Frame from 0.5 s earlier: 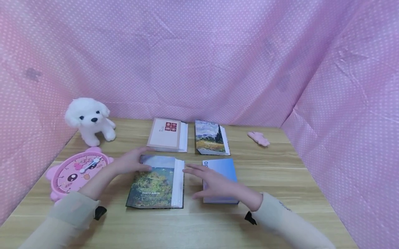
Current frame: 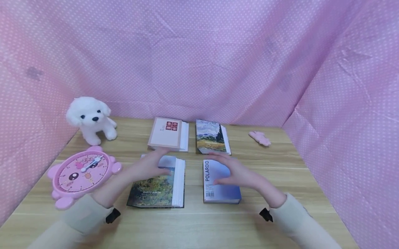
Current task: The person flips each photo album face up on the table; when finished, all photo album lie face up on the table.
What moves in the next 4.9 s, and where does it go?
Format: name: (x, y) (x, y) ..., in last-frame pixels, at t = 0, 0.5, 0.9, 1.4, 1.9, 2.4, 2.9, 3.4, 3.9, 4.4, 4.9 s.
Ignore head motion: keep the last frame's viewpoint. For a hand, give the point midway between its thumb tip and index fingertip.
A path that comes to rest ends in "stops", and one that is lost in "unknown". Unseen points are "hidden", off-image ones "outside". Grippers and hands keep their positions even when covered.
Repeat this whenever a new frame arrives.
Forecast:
left hand: (171, 162) (196, 171) (208, 179) (210, 183) (210, 182) (211, 181) (212, 178) (215, 172) (218, 164) (219, 159) (215, 158)
right hand: (208, 171) (227, 171) (235, 173) (234, 171) (233, 171) (231, 170) (230, 168) (230, 162) (229, 161) stops

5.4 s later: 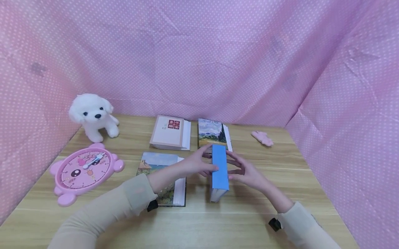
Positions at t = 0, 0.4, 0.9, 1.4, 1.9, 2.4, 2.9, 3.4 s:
left hand: (215, 156) (213, 155) (211, 155) (209, 159) (207, 160) (205, 164) (205, 166) (205, 168)
right hand: (225, 165) (221, 173) (217, 177) (216, 179) (216, 184) (216, 187) (215, 188) (215, 190)

